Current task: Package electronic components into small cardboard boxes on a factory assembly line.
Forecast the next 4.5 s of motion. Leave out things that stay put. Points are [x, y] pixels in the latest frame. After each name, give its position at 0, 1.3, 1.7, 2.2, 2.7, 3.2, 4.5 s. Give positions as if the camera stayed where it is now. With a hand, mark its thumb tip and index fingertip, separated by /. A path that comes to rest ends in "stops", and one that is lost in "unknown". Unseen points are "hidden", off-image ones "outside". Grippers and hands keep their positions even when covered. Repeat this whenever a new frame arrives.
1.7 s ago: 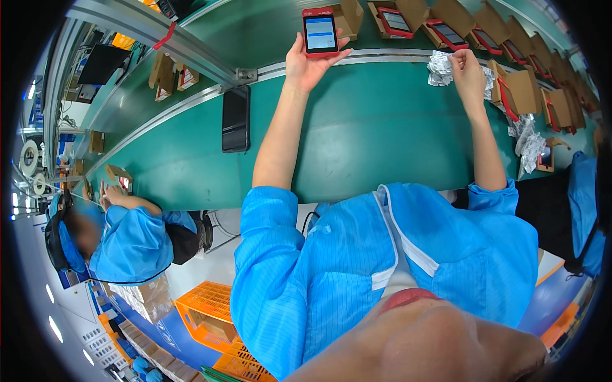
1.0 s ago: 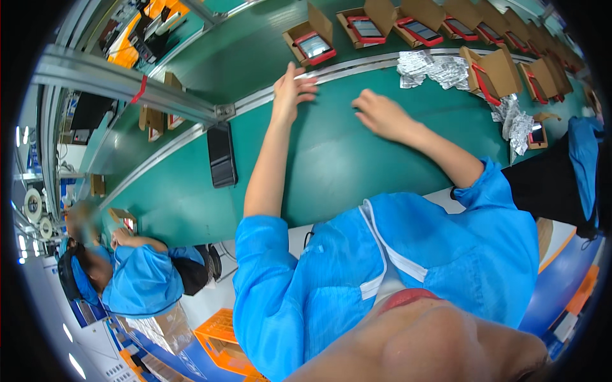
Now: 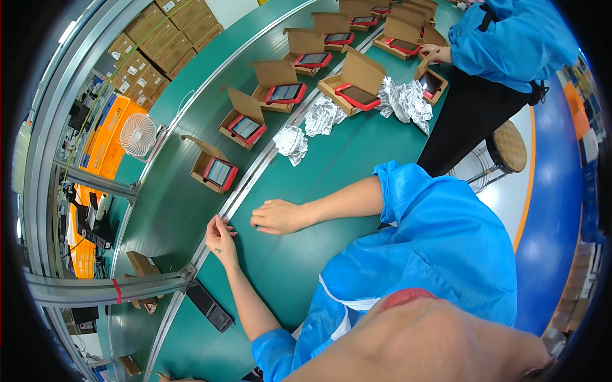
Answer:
small cardboard box: [143, 267] [143, 267] [143, 267] [143, 267] [143, 267] [143, 267] [159, 264]

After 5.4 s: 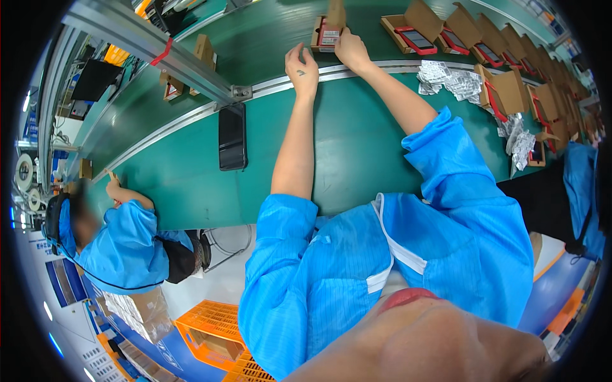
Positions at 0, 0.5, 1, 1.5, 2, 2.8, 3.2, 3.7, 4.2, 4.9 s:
small cardboard box: [328, 29] [306, 35] [408, 33] stops
red handheld device: [329, 35] [297, 55] [302, 47] [299, 49] [335, 47] [328, 43] [343, 41] [357, 44] [368, 41] [409, 40]
small cardboard box: [203, 55] [203, 55] [203, 55] [203, 55] [203, 55] [203, 55] [203, 55] [203, 55] [203, 55] [249, 42]
red handheld device: hidden hidden hidden hidden [231, 65] [231, 65] [231, 65] [231, 65] [231, 65] [282, 46]
left hand: [306, 50]/[304, 46] [282, 55]/[294, 44] [304, 45]/[303, 44] [309, 45]/[305, 47] [327, 44]/[339, 41] [303, 42]/[318, 36] [314, 41]/[329, 35] [326, 44]/[343, 37] [331, 45]/[346, 41] [260, 42]/[248, 44]
right hand: [334, 41]/[345, 32] [322, 42]/[319, 30] [350, 54]/[348, 47] [327, 56]/[324, 52] [358, 80]/[352, 74] [352, 120]/[351, 114] [432, 72]/[440, 66] [368, 65]/[356, 74] [379, 59]/[368, 61] [360, 74]/[353, 79]

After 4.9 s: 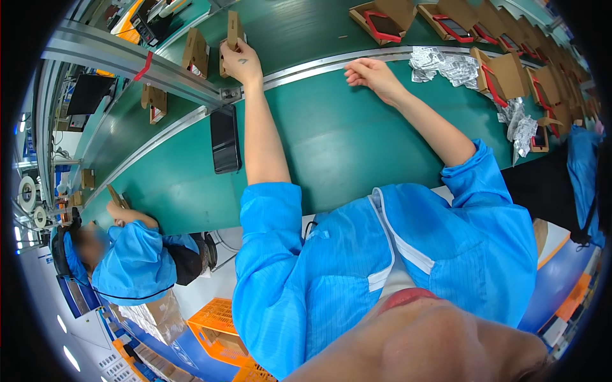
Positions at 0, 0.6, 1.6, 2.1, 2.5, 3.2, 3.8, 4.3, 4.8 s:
small cardboard box: [232, 41] [309, 21] [383, 22] stops
red handheld device: [264, 43] [305, 30] [272, 48] [276, 51] [277, 50] [311, 41] [347, 27] [378, 29] [378, 29]
small cardboard box: [195, 53] [195, 53] [195, 53] [195, 53] [195, 53] [195, 53] [195, 53] [223, 38] [318, 32]
red handheld device: [194, 71] [194, 71] [194, 71] [194, 71] [194, 71] [194, 71] [194, 71] [223, 46] [316, 43]
left hand: [246, 39]/[234, 41] [292, 43]/[286, 40] [268, 43]/[279, 39] [295, 37]/[283, 48] [290, 37]/[286, 49] [297, 34]/[320, 30] [306, 34]/[317, 33] [232, 32]/[214, 40] [300, 32]/[296, 31]
right hand: [351, 64]/[345, 69] [317, 29]/[321, 30] [356, 22]/[355, 8] [315, 54]/[305, 48] [316, 62]/[312, 56] [416, 49]/[428, 44] [371, 36]/[362, 41] [357, 62]/[352, 70] [329, 36]/[332, 35]

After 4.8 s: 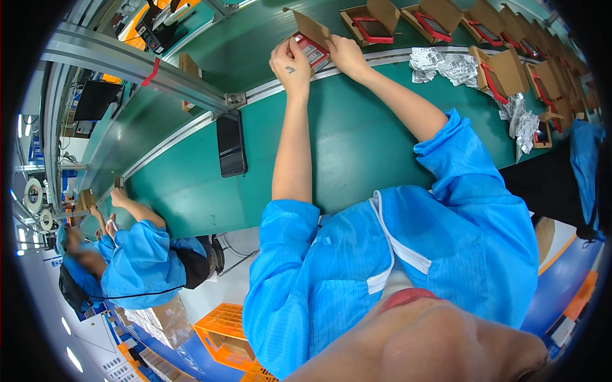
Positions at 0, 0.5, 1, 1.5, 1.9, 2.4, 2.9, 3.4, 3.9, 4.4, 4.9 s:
small cardboard box: [311, 38] [257, 46] [326, 25] stops
red handheld device: [309, 50] [276, 68] [263, 63] [264, 66] [275, 66] [310, 50] [321, 43] [356, 32] stops
small cardboard box: [189, 72] [189, 72] [189, 72] [189, 72] [189, 72] [189, 72] [189, 72] [194, 73] [272, 43] [236, 67] [307, 29]
red handheld device: hidden hidden hidden hidden [203, 82] [203, 82] [203, 82] [194, 83] [270, 52] [265, 55] [261, 58]
left hand: [296, 39]/[293, 39] [256, 63]/[269, 50] [277, 53]/[269, 51] [293, 50]/[271, 61] [280, 51]/[280, 57] [302, 48]/[313, 37] [299, 47]/[316, 39] [218, 65]/[193, 82] [279, 45]/[274, 44] [265, 56]/[265, 50] [254, 58]/[265, 44]
right hand: [326, 42]/[329, 41] [295, 52]/[291, 43] [335, 47]/[333, 39] [306, 65]/[300, 60] [315, 81]/[310, 77] [428, 49]/[435, 44] [350, 46]/[339, 53] [335, 77]/[330, 82] [305, 52]/[314, 42] [269, 67]/[255, 57] [333, 32]/[333, 25]

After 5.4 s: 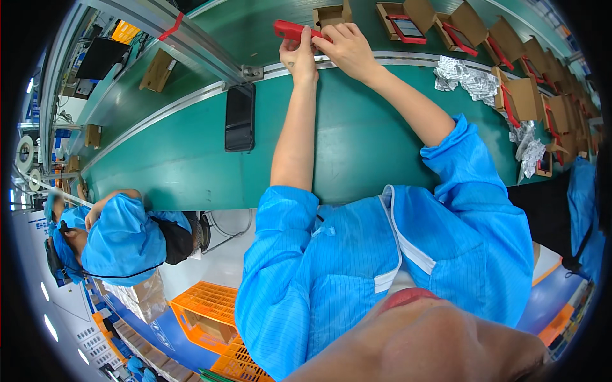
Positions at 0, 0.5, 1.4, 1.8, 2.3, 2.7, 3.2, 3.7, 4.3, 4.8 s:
red handheld device: [299, 32] [290, 32] [317, 29] [328, 32] [336, 36] [337, 36] [339, 36] [342, 36] [376, 29] [404, 32]
left hand: [305, 28]/[300, 31] [269, 34]/[290, 19] [292, 30]/[312, 17] [307, 30]/[325, 21] unknown
right hand: [328, 48]/[319, 40] [372, 62]/[375, 58] [447, 59]/[462, 50] [364, 56]/[351, 64] [363, 57]/[351, 57] [361, 56]/[349, 57] [362, 56]/[350, 57] [363, 55]/[353, 56] [386, 46]/[378, 46] [336, 95]/[337, 88]

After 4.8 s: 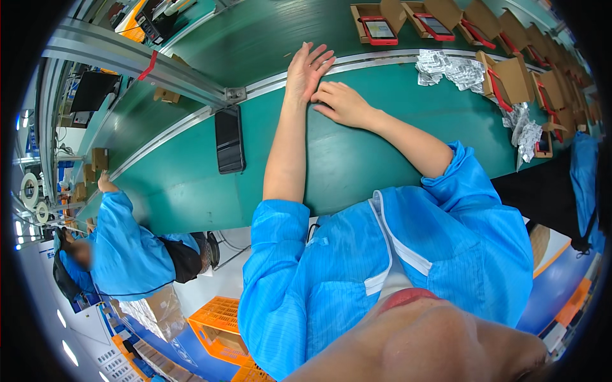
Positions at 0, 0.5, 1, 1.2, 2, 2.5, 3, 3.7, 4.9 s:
clump of white labels: [432, 66] [432, 66] [432, 66] [432, 66] [432, 66] [432, 66] [427, 69] [439, 82] [423, 77]
left hand: [304, 46]/[314, 45] [318, 45]/[319, 43] [325, 47]/[325, 45] [324, 47]/[324, 45] [323, 48]/[323, 46] [326, 49]/[326, 46] stops
right hand: [318, 107]/[319, 99] [318, 103]/[318, 99] [321, 100]/[322, 98] [320, 98]/[319, 96] [319, 101]/[315, 97] [432, 50]/[458, 41] [426, 73]/[435, 63] [449, 100]/[447, 89] [419, 83]/[430, 66]

